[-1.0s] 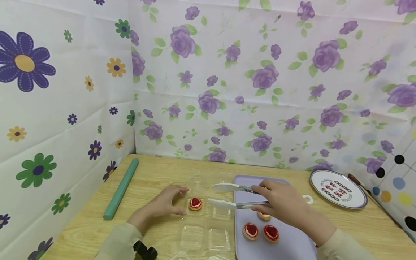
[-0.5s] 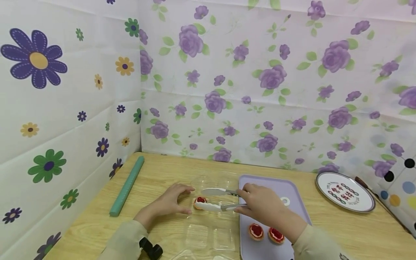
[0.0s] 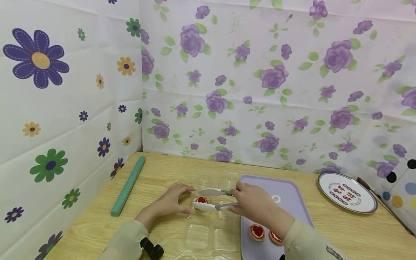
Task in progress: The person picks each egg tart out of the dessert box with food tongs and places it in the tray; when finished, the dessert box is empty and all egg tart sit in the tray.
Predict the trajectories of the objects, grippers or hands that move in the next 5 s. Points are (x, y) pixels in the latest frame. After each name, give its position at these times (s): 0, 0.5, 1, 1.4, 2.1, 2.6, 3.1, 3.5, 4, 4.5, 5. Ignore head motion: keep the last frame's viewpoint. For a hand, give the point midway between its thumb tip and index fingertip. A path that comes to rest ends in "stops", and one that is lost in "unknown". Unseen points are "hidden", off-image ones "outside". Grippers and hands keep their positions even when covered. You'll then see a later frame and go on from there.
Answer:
metal food tongs with white tips: (224, 200) (222, 197) (221, 197) (221, 196) (223, 197) (221, 197) (221, 197) (223, 198) (230, 194) (245, 196) (264, 199)
egg tart with red topping: (202, 203) (202, 203) (202, 203) (202, 203) (202, 203) (202, 203) (202, 203) (203, 201) (206, 192) (217, 189) (237, 190)
right hand: (228, 200) (226, 199) (225, 197) (225, 196) (227, 196) (227, 198) (227, 199) (229, 198) (235, 195) (250, 198) (272, 202)

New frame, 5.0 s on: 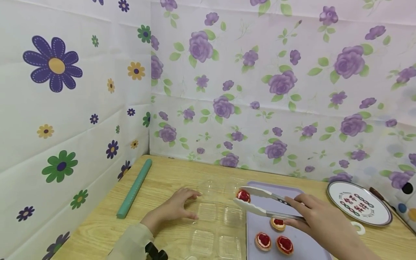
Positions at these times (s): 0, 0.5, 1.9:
metal food tongs with white tips: (272, 207) (283, 216) (287, 225)
egg tart with red topping: (243, 196) (255, 206) (259, 218)
right hand: (279, 210) (289, 218) (292, 228)

